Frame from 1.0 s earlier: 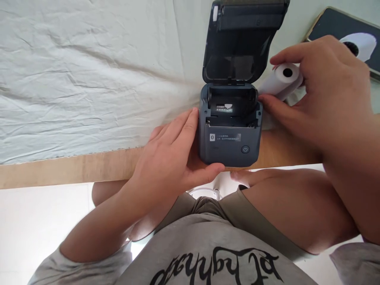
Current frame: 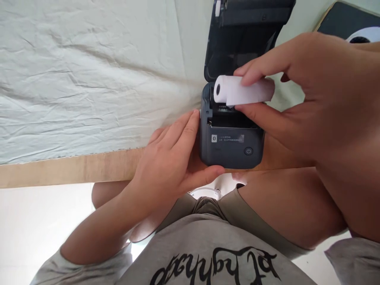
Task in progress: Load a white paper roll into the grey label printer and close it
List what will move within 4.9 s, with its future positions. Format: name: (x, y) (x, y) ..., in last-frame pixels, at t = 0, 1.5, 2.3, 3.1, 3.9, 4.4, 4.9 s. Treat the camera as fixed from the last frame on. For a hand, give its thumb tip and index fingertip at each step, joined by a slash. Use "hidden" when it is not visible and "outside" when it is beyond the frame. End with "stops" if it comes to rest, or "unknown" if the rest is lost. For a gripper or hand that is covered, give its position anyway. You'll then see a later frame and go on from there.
grey label printer: (233, 127) (235, 122) (232, 124) (235, 121) (240, 119) (234, 122) (235, 123)
left hand: (226, 170)/(203, 110) (221, 168)/(225, 144) (227, 170)/(225, 118) unknown
right hand: (232, 98)/(233, 88) (301, 62)/(283, 33) (239, 115)/(228, 88) (247, 105)/(229, 81) (280, 75)/(235, 74) (248, 112)/(228, 83) (263, 107)/(244, 79)

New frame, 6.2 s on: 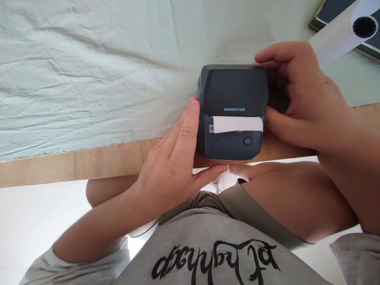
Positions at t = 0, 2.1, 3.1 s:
white paper roll with narrow core: hidden (235, 103) (338, 44)
left hand: (231, 166)/(214, 91) (214, 151)/(212, 96) (216, 161)/(213, 85)
right hand: (255, 108)/(246, 63) (271, 34)/(273, 47) (310, 29)/(279, 50)

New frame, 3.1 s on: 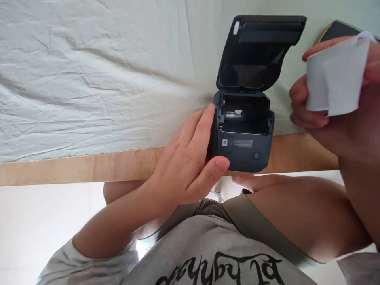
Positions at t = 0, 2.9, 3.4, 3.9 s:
white paper roll with narrow core: (337, 78) (292, 93) stops
white paper roll with wide core: hidden (328, 76) (294, 87) (253, 100)
left hand: (232, 172)/(227, 103) (220, 164)/(226, 101) (221, 165)/(226, 104) (222, 173)/(220, 109)
right hand: (313, 64)/(285, 74) (292, 94)/(306, 59) unknown

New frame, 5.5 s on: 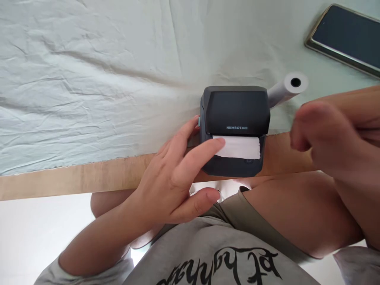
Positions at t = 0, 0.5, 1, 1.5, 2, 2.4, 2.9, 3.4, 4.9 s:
left hand: (217, 199)/(227, 137) (210, 186)/(225, 121) (209, 167)/(223, 128) (233, 183)/(210, 111) (230, 179)/(209, 114) (231, 175)/(209, 116) (228, 166)/(206, 117) (219, 162)/(204, 114) (220, 165)/(202, 118)

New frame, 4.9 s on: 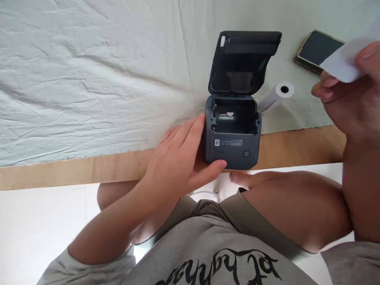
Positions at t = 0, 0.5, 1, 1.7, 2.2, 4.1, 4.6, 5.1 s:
white paper roll with narrow core: (276, 97) (276, 97) (276, 97) (275, 98) hidden (234, 129) stops
white paper roll with wide core: hidden (309, 84) (318, 79) stops
left hand: (221, 158)/(206, 117) (217, 156)/(207, 116) (220, 158)/(207, 116) (222, 161)/(208, 116) (222, 160)/(208, 114) (212, 161)/(222, 144) (215, 161)/(224, 123) (226, 168)/(212, 115)

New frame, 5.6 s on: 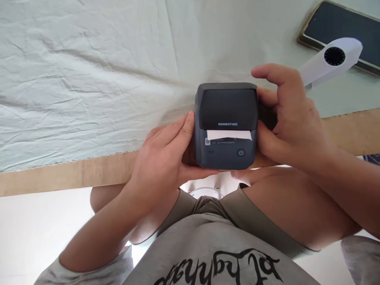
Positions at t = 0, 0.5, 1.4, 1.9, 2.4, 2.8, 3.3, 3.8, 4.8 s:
white paper roll with narrow core: (228, 126) (228, 126) (228, 126) (227, 115) (366, 21) (287, 98) (276, 92) stops
white paper roll with wide core: (324, 64) (324, 64) (324, 64) (324, 64) (324, 64) (324, 64) (324, 64) (324, 64) (310, 72)
left hand: (230, 169)/(205, 114) (213, 164)/(195, 109) (219, 170)/(195, 116) (217, 170)/(197, 115) (212, 165)/(196, 114) (212, 164)/(212, 116) (215, 161)/(214, 124) (209, 163)/(212, 132) (210, 165)/(219, 136)
right hand: (252, 126)/(242, 80) (256, 110)/(243, 81) unknown

